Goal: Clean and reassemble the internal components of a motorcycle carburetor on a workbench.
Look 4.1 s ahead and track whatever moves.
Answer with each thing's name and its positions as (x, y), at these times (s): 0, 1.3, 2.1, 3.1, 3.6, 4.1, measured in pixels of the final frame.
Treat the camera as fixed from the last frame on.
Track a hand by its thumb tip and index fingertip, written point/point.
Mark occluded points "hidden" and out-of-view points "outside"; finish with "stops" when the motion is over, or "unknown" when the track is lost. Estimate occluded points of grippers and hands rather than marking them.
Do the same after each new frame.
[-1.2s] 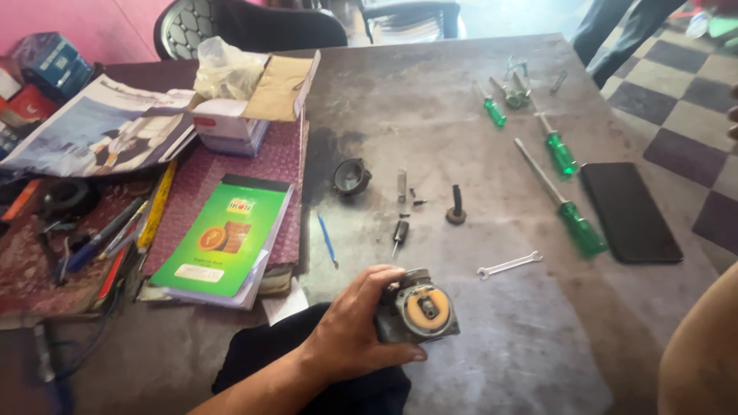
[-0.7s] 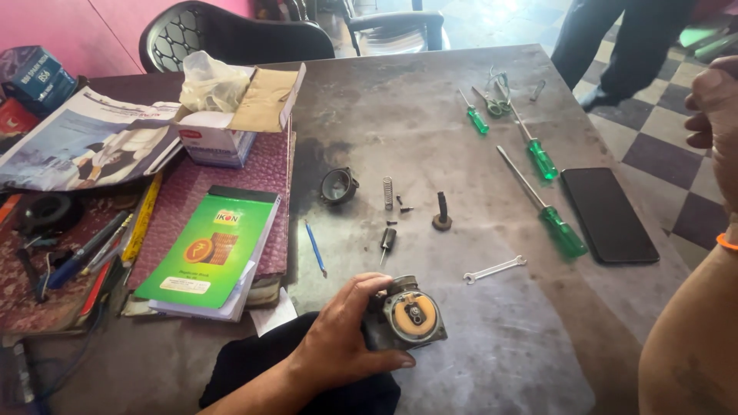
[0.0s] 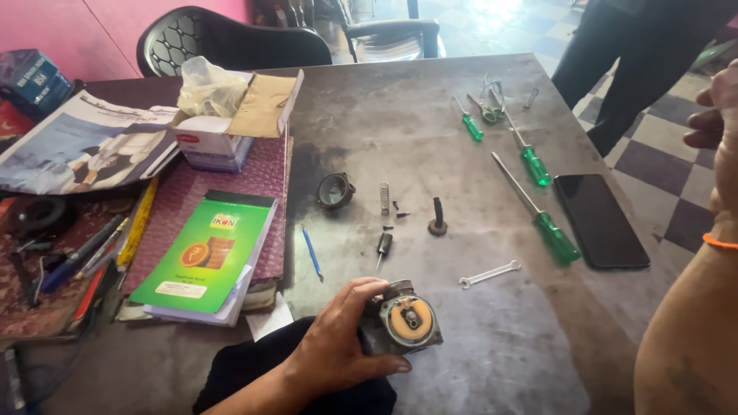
right hand: (726, 90)/(704, 98) (723, 100)/(699, 109) (732, 86)/(711, 95) (666, 95)/(675, 87) (667, 110)/(649, 95) (555, 219)/(548, 212)

